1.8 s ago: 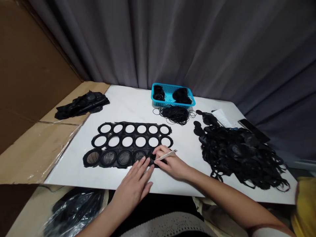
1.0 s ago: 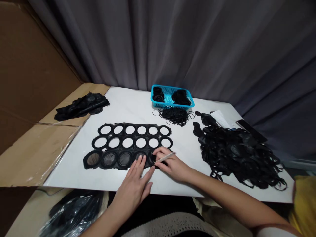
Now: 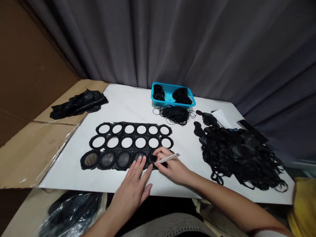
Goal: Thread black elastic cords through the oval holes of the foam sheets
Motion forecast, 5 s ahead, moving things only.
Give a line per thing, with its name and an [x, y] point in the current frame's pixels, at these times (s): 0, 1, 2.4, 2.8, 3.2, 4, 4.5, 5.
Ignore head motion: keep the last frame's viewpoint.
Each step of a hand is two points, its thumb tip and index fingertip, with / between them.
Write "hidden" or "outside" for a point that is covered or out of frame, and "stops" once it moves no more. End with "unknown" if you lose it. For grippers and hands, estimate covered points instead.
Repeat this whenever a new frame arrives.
white craft knife: [167, 159] [163, 175] [150, 158] [149, 159] [145, 180] [133, 157] [132, 159] [146, 131]
bunch of black round cutouts: [154, 159] [154, 156] [137, 162] [136, 162] [137, 160] [119, 162] [118, 163] [133, 139]
left hand: [149, 181]/[154, 167] [148, 181]/[153, 167] [132, 183]/[139, 171] [132, 183]/[139, 172] [130, 183]/[138, 172] [118, 186]/[122, 173] stops
right hand: [156, 163]/[160, 167] [157, 163]/[151, 165] [139, 165]/[142, 168] [139, 165]/[141, 169] [143, 166]/[137, 168] [123, 166]/[125, 170] [123, 167]/[124, 171] [134, 137]/[131, 139]

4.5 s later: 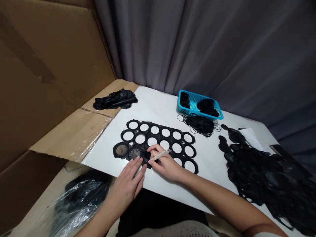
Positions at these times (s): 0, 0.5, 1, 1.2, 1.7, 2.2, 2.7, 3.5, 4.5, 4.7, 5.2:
white craft knife: [160, 155] [176, 132] [146, 149] [145, 149] [145, 150] [145, 151] [165, 126] [129, 146] [129, 147] [129, 147] [126, 160]
bunch of black round cutouts: [147, 155] [163, 137] [133, 153] [132, 153] [132, 154] [133, 154] [150, 136] [118, 152] stops
left hand: [142, 176]/[149, 167] [141, 176]/[149, 168] [130, 174]/[135, 164] [130, 174]/[136, 164] [129, 174]/[135, 164] [129, 173]/[135, 164] [130, 173]/[136, 165] [118, 173]/[123, 161] [118, 171]/[124, 162] [118, 171]/[123, 162] [117, 172]/[124, 164]
right hand: [151, 161]/[152, 164] [164, 135]/[160, 137] [136, 156]/[139, 160] [135, 158]/[138, 161] [135, 158]/[138, 161] [135, 159]/[137, 162] [152, 129]/[151, 133] [120, 156]/[123, 158] [120, 156]/[122, 158] [120, 156]/[123, 158] [121, 160]/[118, 162]

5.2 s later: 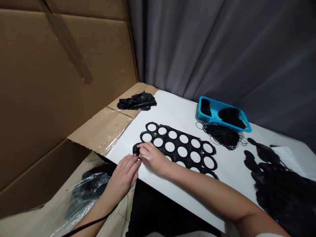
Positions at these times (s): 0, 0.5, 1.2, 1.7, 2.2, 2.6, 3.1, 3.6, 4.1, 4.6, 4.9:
white craft knife: [145, 158] [203, 123] outside outside [264, 173] [263, 175] [263, 175] [263, 175] [263, 176] [235, 150] [228, 146]
bunch of black round cutouts: [137, 149] [179, 128] outside outside stops
left hand: [137, 169]/[143, 162] [136, 165]/[140, 159] [200, 155]/[207, 149] [199, 163]/[215, 155] [199, 161]/[215, 155] [199, 162]/[213, 156] [199, 163]/[213, 156] [199, 163]/[213, 157] [199, 163]/[213, 157] [202, 163]/[213, 154] [202, 161]/[209, 153]
right hand: [140, 157]/[138, 159] [184, 122]/[189, 128] outside outside [242, 163]/[243, 168] [242, 164]/[240, 168] [241, 165]/[239, 169] [241, 165]/[239, 169] [242, 165]/[240, 169] [220, 146]/[221, 149] [215, 145]/[217, 147]

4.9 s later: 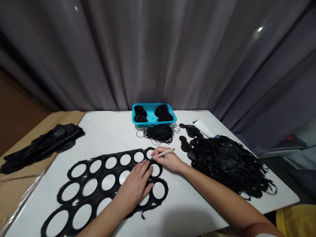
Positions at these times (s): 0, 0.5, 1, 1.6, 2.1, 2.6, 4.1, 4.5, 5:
white craft knife: [164, 153] [159, 169] [170, 157] [167, 180] [168, 171] [167, 190] [177, 207] [197, 166] [192, 166]
bunch of thin black elastic loops: hidden hidden [160, 161] [156, 172] [155, 172] [155, 172] [164, 187] [178, 163] [174, 169]
left hand: [152, 182]/[154, 168] [151, 182]/[155, 168] [152, 192]/[154, 177] [151, 196]/[155, 181] [151, 197]/[156, 181] [150, 196]/[156, 180] [153, 219]/[160, 204] [151, 218]/[160, 205] [115, 114]/[109, 79]
right hand: [154, 158]/[156, 159] [152, 163]/[151, 164] [162, 160]/[163, 164] [158, 181]/[156, 185] [159, 177]/[160, 180] [157, 183]/[152, 184] [170, 189]/[165, 186] [180, 163]/[184, 168] [178, 168]/[181, 168]

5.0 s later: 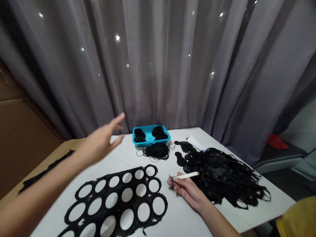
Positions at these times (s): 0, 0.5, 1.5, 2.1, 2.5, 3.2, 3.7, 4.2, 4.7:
white craft knife: [186, 176] [176, 180] [149, 171] [155, 157] [160, 156] [154, 188] [154, 209] [161, 167] [160, 210]
bunch of thin black elastic loops: [172, 181] [169, 181] [143, 176] [149, 157] [151, 165] [144, 190] [144, 191] [150, 177] [147, 213]
left hand: [125, 134]/[122, 115] [129, 172]/[134, 169] [141, 199]/[142, 183] [141, 200]/[143, 185] [107, 156]/[105, 143] [140, 221]/[145, 202] [140, 221]/[146, 203] [143, 236]/[147, 217] outside/[149, 230]
right hand: [174, 178]/[178, 180] [173, 178]/[178, 177] [142, 178]/[143, 179] [152, 156]/[150, 159] [150, 162]/[154, 162] [145, 195]/[148, 197] [147, 192]/[145, 194] [150, 175]/[155, 176] [150, 221]/[154, 224]

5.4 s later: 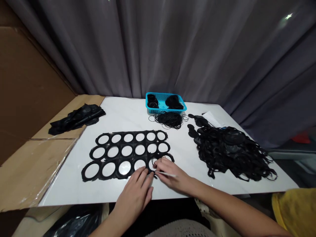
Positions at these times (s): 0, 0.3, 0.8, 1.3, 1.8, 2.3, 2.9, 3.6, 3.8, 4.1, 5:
white craft knife: [166, 174] [176, 142] [171, 135] [158, 145] [152, 166] [153, 189] [151, 143] [150, 170] [152, 130] [152, 126] [149, 136]
bunch of thin black elastic loops: [154, 163] [167, 140] [167, 135] [149, 152] [143, 166] [141, 166] [142, 148] [141, 151] [147, 128] [145, 131] [139, 138]
left hand: [151, 187]/[156, 174] [150, 187]/[156, 175] [174, 182]/[176, 164] [154, 186]/[159, 175] [139, 190]/[142, 177] [138, 191]/[144, 178] [139, 174]/[140, 162] [140, 171]/[141, 160] [139, 172]/[142, 160] [141, 158]/[142, 151] [143, 159]/[141, 145]
right hand: [156, 175]/[154, 177] [169, 142]/[166, 144] [168, 132]/[171, 131] [147, 154]/[153, 153] [143, 173]/[143, 175] [143, 176]/[143, 178] [143, 149]/[146, 150] [142, 157]/[141, 160] [150, 131]/[147, 134] [147, 130]/[148, 132] [142, 142]/[144, 142]

